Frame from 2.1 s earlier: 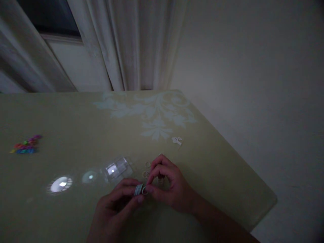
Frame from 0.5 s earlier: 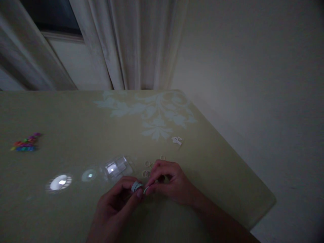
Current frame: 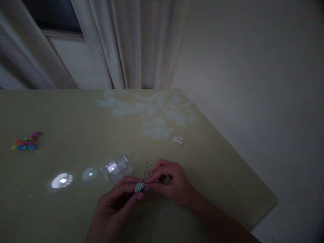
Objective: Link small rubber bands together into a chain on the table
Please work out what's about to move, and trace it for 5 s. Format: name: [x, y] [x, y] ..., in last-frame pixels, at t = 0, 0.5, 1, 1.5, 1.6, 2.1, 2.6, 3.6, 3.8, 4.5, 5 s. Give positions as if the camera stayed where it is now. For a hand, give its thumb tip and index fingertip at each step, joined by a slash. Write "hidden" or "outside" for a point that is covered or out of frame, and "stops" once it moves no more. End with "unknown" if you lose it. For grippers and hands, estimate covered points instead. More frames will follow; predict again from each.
bunch of teal rubber bands: [140, 187] [117, 174] hidden hidden hidden hidden hidden hidden hidden hidden hidden
left hand: [143, 192]/[145, 189] [119, 179]/[118, 179] [106, 182]/[115, 177] [116, 180]/[118, 179] [116, 179]/[119, 177] [119, 179]/[119, 178] [134, 186]/[136, 183] [138, 184]/[135, 186] [141, 187]/[139, 187] [137, 185]/[136, 187] [141, 189]/[140, 192]
right hand: [145, 190]/[145, 185] [153, 172]/[153, 173] [152, 167]/[151, 167] [149, 174]/[148, 171] [149, 174]/[149, 172] [151, 171]/[150, 170] [145, 180]/[144, 175] [146, 186]/[145, 183] [146, 186]/[144, 182] [148, 166]/[149, 162] [150, 169]/[150, 168]

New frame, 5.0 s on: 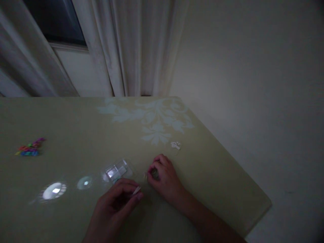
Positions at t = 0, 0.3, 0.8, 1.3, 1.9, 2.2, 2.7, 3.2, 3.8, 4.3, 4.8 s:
right hand: [149, 174]/[149, 173] [152, 173]/[151, 172] [149, 178]/[149, 177] [159, 178]/[158, 176] [160, 180]/[159, 177] [160, 183]/[161, 182] [159, 183]/[158, 183] [145, 197]/[147, 193] [144, 195]/[147, 191] [165, 161]/[165, 161] [164, 165]/[164, 165]

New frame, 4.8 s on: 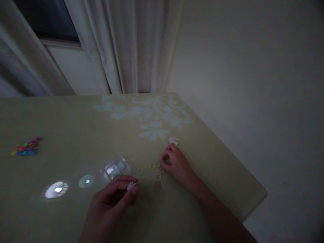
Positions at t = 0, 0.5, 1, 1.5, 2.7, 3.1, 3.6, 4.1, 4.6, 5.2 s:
bunch of pale pink rubber bands: [131, 186] [132, 185] [136, 185] [137, 186] [111, 166] stops
left hand: [137, 186]/[135, 194] [138, 188]/[138, 190] [139, 188]/[142, 189] [143, 190]/[144, 192] [106, 175]/[113, 171] [105, 176]/[114, 169] [135, 185]/[134, 186] [134, 184]/[127, 194] [133, 185]/[133, 184] [128, 181]/[131, 181]
right hand: [163, 160]/[162, 160] [163, 161]/[162, 160] [155, 173]/[154, 171] [146, 188]/[145, 185] [148, 172]/[147, 171] [150, 170]/[148, 170] [140, 177]/[139, 172] [145, 175]/[145, 174] [146, 179]/[145, 177] [147, 179]/[146, 178]

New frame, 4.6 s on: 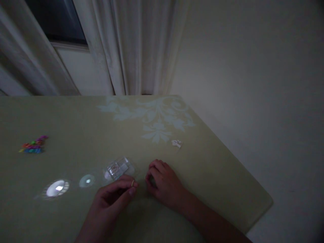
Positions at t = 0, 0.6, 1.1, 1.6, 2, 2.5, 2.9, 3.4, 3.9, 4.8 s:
yellow rubber band: hidden [146, 178] [140, 186] hidden hidden hidden hidden hidden hidden hidden
left hand: [136, 186]/[135, 186] [131, 182]/[133, 183] [143, 192]/[141, 193] [139, 184]/[134, 191] [139, 186]/[137, 195] [134, 183]/[133, 189] [144, 188]/[143, 190] [140, 182]/[135, 189] [129, 179]/[134, 182] [140, 184]/[134, 194]
right hand: [148, 181]/[147, 179] [149, 181]/[149, 180] [144, 193]/[142, 191] [159, 164]/[159, 165] [158, 172]/[158, 170] [156, 172]/[155, 174] [144, 192]/[143, 189] [168, 159]/[165, 159] [172, 178]/[171, 179] [154, 182]/[149, 178]

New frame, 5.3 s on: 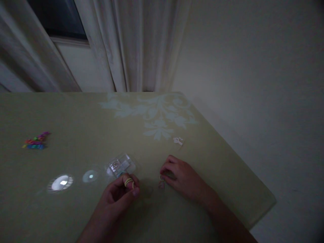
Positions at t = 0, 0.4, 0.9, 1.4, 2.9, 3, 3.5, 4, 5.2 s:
bunch of yellow rubber bands: [129, 182] [133, 181] [141, 186] [139, 184] hidden hidden hidden hidden hidden
yellow rubber band: [162, 177] [161, 178] [147, 190] [142, 187] hidden hidden hidden hidden hidden
left hand: [142, 186]/[131, 193] [138, 182]/[138, 186] [151, 192]/[150, 197] [147, 189]/[145, 196] [121, 163]/[124, 159] [123, 160]/[122, 156] [122, 160]/[132, 158] [121, 162]/[129, 158] [128, 160]/[127, 158]
right hand: [164, 177]/[161, 177] [163, 176]/[164, 177] [150, 190]/[150, 187] [150, 187]/[149, 184] [170, 149]/[168, 149] [169, 150]/[167, 151] stops

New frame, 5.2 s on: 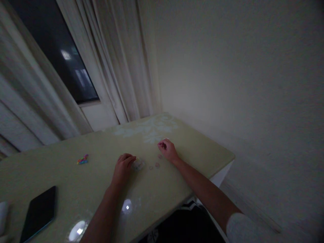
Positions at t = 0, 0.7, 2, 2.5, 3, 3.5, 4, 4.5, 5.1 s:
left hand: [136, 158]/[135, 158] [148, 168]/[151, 167] [145, 163]/[149, 160] [144, 163]/[147, 162] [147, 164]/[150, 164] [148, 163]/[149, 163] [144, 163]/[147, 163] [147, 166]/[148, 168] [145, 164]/[148, 165]
right hand: [159, 145]/[158, 146] [159, 157]/[158, 155] [147, 163]/[149, 161] [157, 162]/[157, 160] [154, 163]/[154, 162] [147, 163]/[149, 162] [157, 163]/[157, 162] [149, 163]/[149, 162] [147, 164]/[149, 162]

